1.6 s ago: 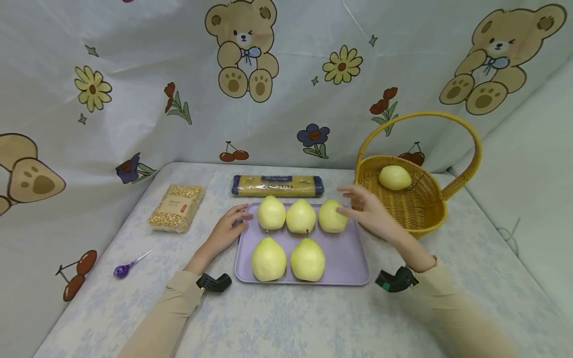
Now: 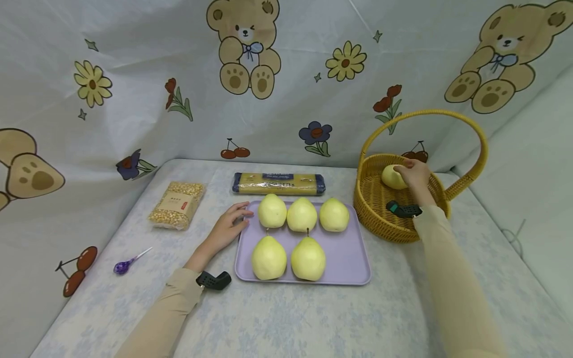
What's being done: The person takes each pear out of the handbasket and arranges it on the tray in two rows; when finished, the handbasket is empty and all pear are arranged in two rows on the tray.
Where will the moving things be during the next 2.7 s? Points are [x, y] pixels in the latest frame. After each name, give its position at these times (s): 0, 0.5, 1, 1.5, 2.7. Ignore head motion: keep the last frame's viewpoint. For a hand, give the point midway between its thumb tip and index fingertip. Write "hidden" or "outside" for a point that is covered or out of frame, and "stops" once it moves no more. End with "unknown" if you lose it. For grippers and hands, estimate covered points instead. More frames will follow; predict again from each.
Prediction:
yellow pear: [395, 177] [393, 180] [394, 182] [393, 175] [344, 259]
right hand: [405, 163] [397, 170] [398, 172] [396, 165] [344, 261]

